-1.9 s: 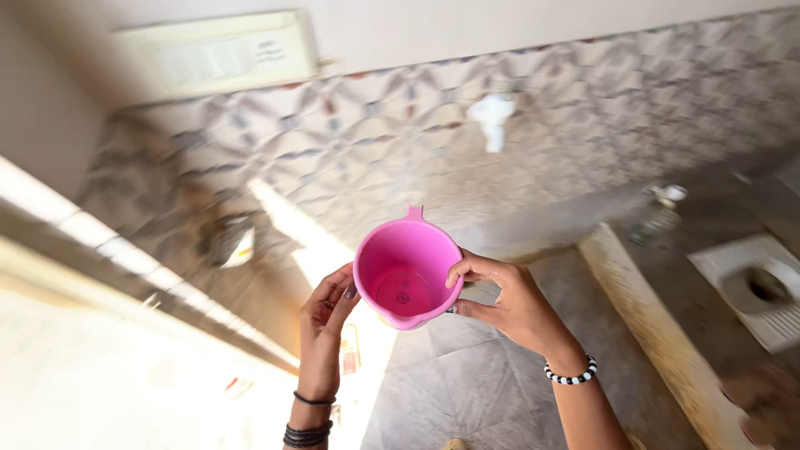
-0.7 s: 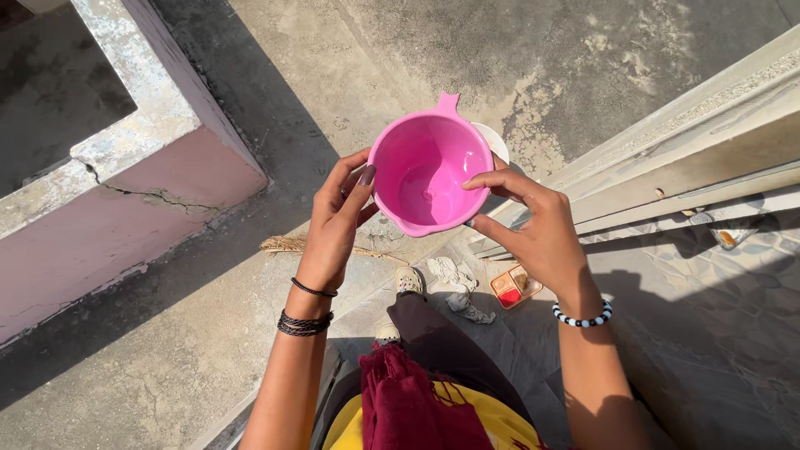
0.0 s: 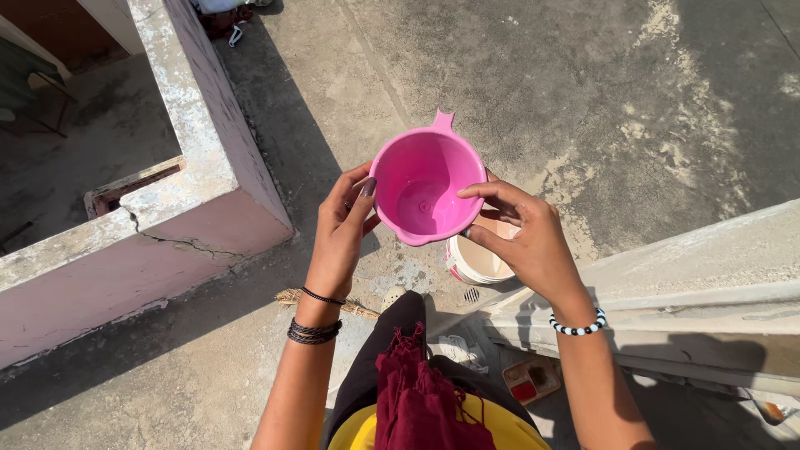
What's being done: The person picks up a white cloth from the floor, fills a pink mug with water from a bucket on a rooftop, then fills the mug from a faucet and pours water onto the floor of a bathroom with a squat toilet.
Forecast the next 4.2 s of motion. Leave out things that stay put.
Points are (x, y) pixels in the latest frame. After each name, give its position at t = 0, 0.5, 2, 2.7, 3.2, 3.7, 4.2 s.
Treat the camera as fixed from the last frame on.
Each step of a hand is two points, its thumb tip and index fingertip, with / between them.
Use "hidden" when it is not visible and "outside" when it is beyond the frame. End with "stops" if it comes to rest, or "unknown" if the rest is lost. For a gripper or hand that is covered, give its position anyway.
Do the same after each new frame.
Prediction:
pink plastic mug: (428, 184) (339, 100) (187, 75) (173, 83) (166, 75) (166, 75) hidden
left hand: (370, 191)/(376, 164) (313, 113)/(317, 100) (211, 109)/(202, 120) (205, 113)/(201, 127) (210, 118)/(211, 137) (284, 141)/(292, 153) (380, 138)/(393, 147)
right hand: (463, 234)/(461, 199) (376, 129)/(370, 100) (198, 71)/(187, 74) (185, 78)/(177, 86) (161, 84)/(137, 84) (235, 132)/(219, 150) (342, 146)/(341, 166)

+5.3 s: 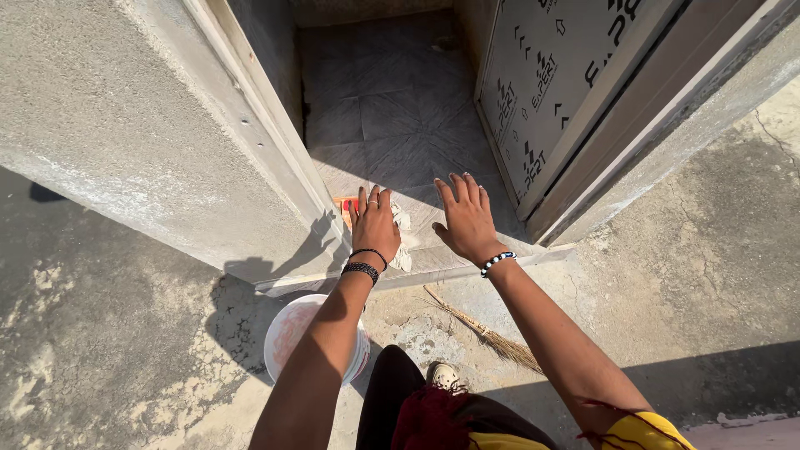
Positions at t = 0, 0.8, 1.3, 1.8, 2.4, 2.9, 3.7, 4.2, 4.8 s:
left hand: (390, 221)/(386, 187) (401, 82)/(388, 54) (429, 37)/(414, 17) outside (373, 1)/outside outside outside outside outside
right hand: (437, 228)/(439, 181) (427, 75)/(428, 26) (453, 25)/outside outside outside outside outside outside outside

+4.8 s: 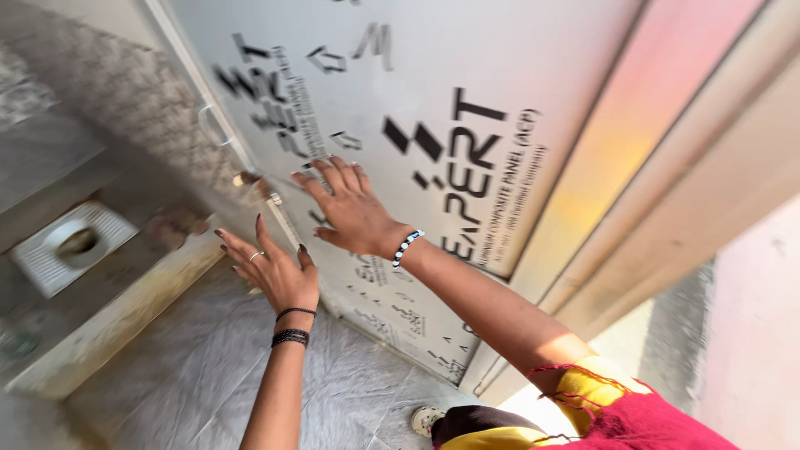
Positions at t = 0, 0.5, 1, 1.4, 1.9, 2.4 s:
left hand: (304, 252)/(258, 218) (410, 242)/(375, 200) (276, 299)/(225, 279) outside outside outside
right hand: (317, 236)/(296, 173) (355, 228)/(350, 165) (274, 306)/(241, 240) (157, 443)/(74, 397) outside outside

